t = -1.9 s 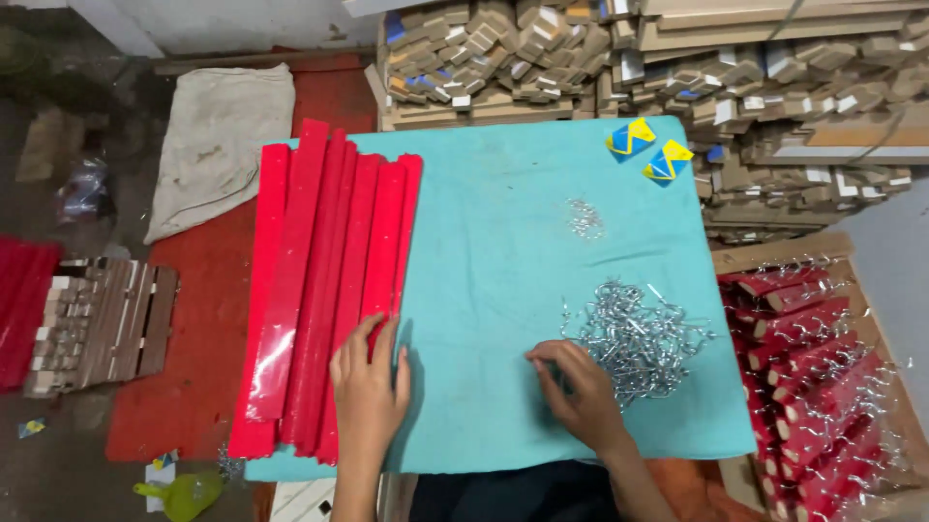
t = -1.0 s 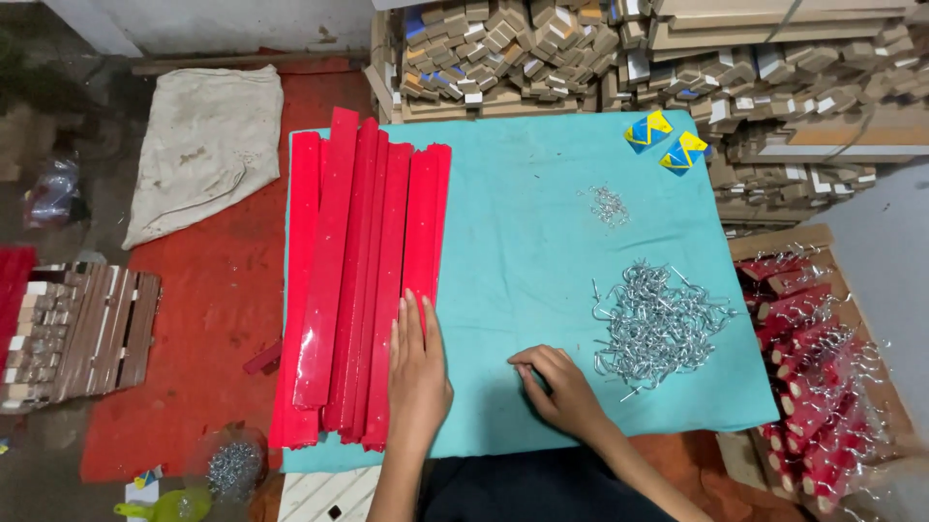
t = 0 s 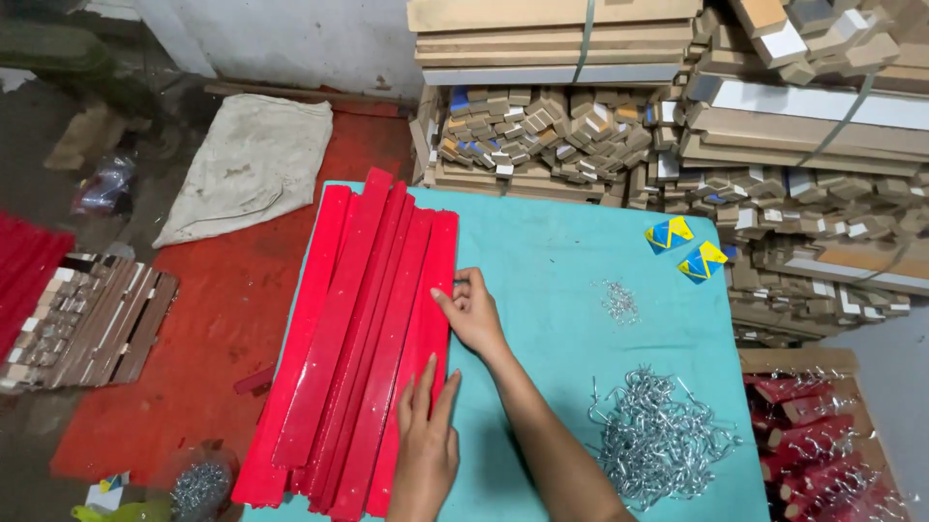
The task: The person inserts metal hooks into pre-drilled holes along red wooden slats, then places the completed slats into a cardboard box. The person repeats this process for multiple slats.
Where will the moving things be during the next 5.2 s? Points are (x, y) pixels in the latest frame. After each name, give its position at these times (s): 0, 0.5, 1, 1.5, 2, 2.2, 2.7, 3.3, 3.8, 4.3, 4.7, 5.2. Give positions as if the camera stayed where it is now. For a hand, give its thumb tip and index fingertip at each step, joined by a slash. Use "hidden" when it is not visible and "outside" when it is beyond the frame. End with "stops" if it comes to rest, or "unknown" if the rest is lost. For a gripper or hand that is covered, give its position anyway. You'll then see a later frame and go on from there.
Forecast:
red wooden slat: (433, 352) (520, 329) (527, 321) (535, 327) (530, 336) (528, 336) (528, 334) (526, 330) (526, 327) stops
small metal screw eye: hidden hidden hidden hidden hidden (605, 274) (551, 261) (540, 253) (538, 252) (535, 245) (542, 243) (543, 246)
left hand: (438, 431)/(457, 372) (511, 290)/(499, 260) (514, 273)/(504, 231) (542, 288)/(520, 235) (542, 311)/(537, 245) (544, 310)/(532, 238) (543, 293)/(532, 232) (536, 297)/(531, 233) stops
right hand: (435, 291)/(454, 284) (507, 260)/(521, 250) (519, 265)/(533, 247) (582, 270)/(585, 263) (613, 285)/(614, 277) (609, 281)/(610, 275) (562, 253)/(564, 245) (539, 252)/(543, 250) (537, 254)/(543, 259) (534, 261)/(540, 241) (550, 250)/(548, 246) (547, 243)/(550, 238)

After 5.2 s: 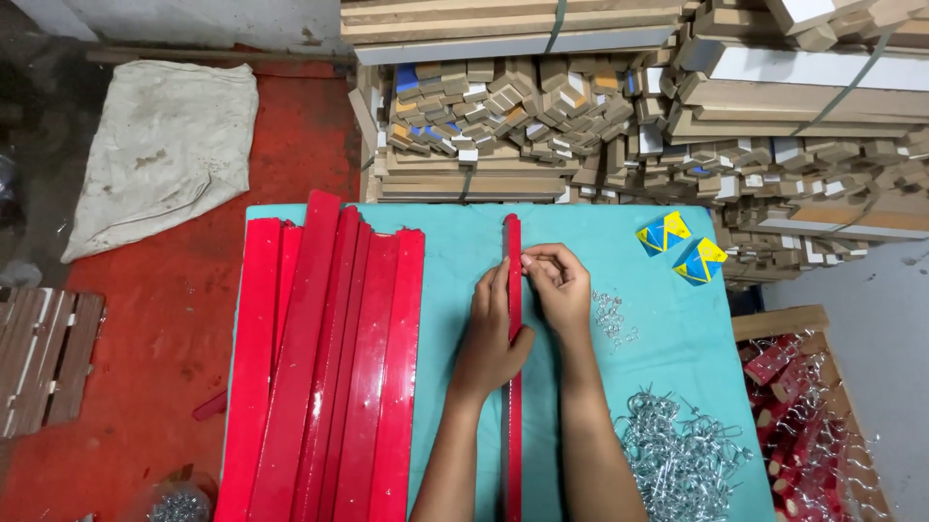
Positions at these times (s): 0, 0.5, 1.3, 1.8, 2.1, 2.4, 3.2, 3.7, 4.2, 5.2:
left hand: (518, 336)/(508, 259) (519, 311)/(512, 257) stops
right hand: (525, 258)/(528, 251) (522, 264)/(519, 253) (519, 266)/(518, 261) (519, 265)/(519, 261) (517, 267)/(519, 265) (513, 270)/(521, 275) (518, 269)/(513, 258) (514, 270)/(518, 268) (518, 270)/(508, 259) (519, 269)/(509, 261)

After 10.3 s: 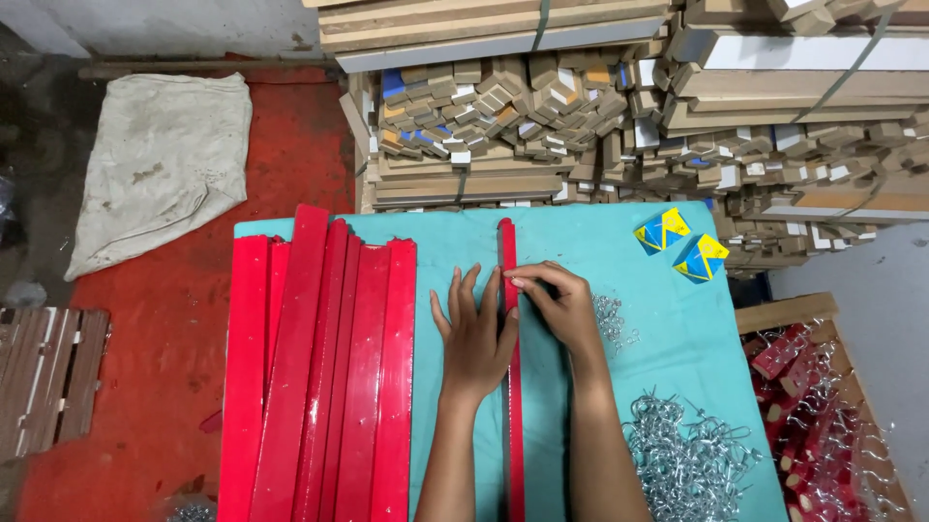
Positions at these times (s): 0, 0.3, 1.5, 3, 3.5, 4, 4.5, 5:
small metal screw eye: hidden hidden hidden hidden (580, 304) (559, 316) (523, 406) (520, 455)
left hand: (515, 310)/(499, 271) (515, 310)/(499, 270) (513, 310)/(498, 269) (520, 324)/(498, 268) (522, 341)/(502, 279) (521, 309)/(500, 268) (518, 317)/(512, 277) (519, 316)/(514, 277)
right hand: (512, 279)/(506, 273) (511, 281)/(508, 274) (511, 280)/(507, 271) (579, 286)/(584, 268) (587, 304)/(584, 302) (570, 313)/(563, 305) (527, 408)/(528, 401) (524, 459)/(529, 454)

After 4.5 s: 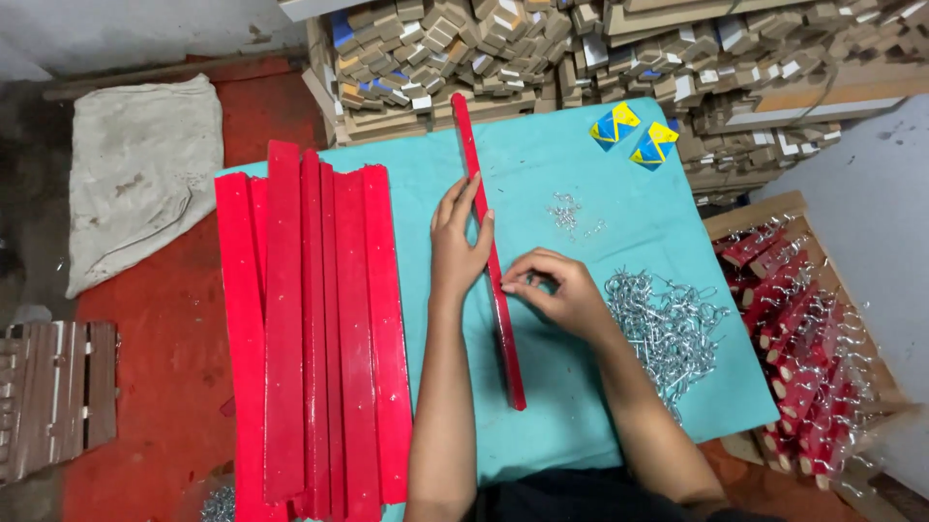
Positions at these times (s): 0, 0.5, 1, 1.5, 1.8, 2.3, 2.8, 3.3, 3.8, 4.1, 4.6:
small metal screw eye: (502, 286) (509, 337) (514, 338) (515, 341) (510, 344) (503, 354) (508, 339) stops
right hand: (507, 287)/(506, 280) (513, 340)/(517, 335) (516, 339)/(516, 337) (518, 341)/(520, 339) (508, 345)/(517, 352) (503, 361)/(504, 324) (507, 348)/(519, 345) (510, 349)/(507, 346) (504, 358)/(501, 345) (511, 348)/(510, 346) (519, 353)/(504, 342)

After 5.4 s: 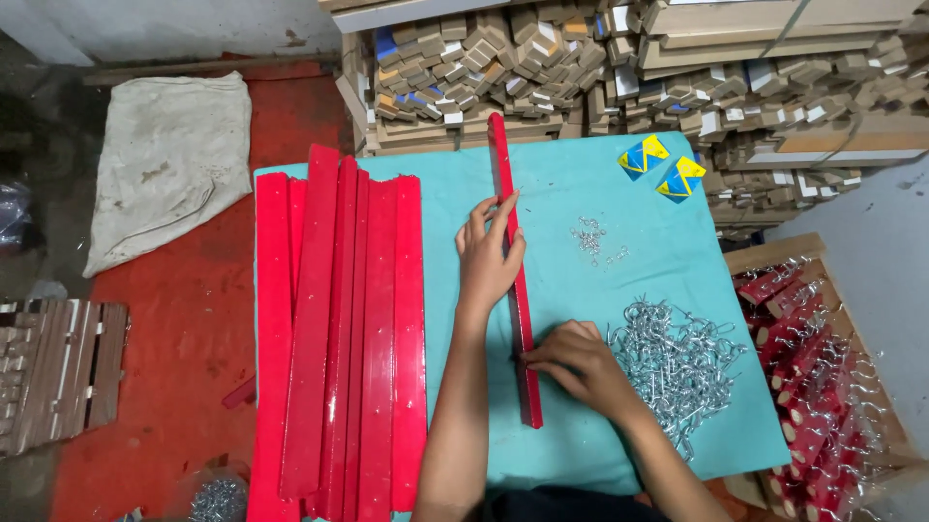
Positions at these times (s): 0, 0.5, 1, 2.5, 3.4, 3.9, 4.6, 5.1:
small metal screw eye: (521, 360) (526, 359) (522, 360) (522, 358) (518, 357) (499, 361) stops
left hand: (520, 234)/(516, 193) (518, 235)/(516, 193) (516, 234)/(513, 194) (516, 235)/(514, 197) (515, 235)/(514, 196) (497, 236)/(500, 195) (503, 244)/(500, 207) (504, 246)/(504, 212)
right hand: (533, 364)/(528, 361) (523, 367)/(529, 365) (530, 360)/(520, 358) (523, 363)/(525, 357) (520, 363)/(516, 348) (548, 366)/(552, 331) (643, 332)/(653, 303) (624, 327)/(639, 310)

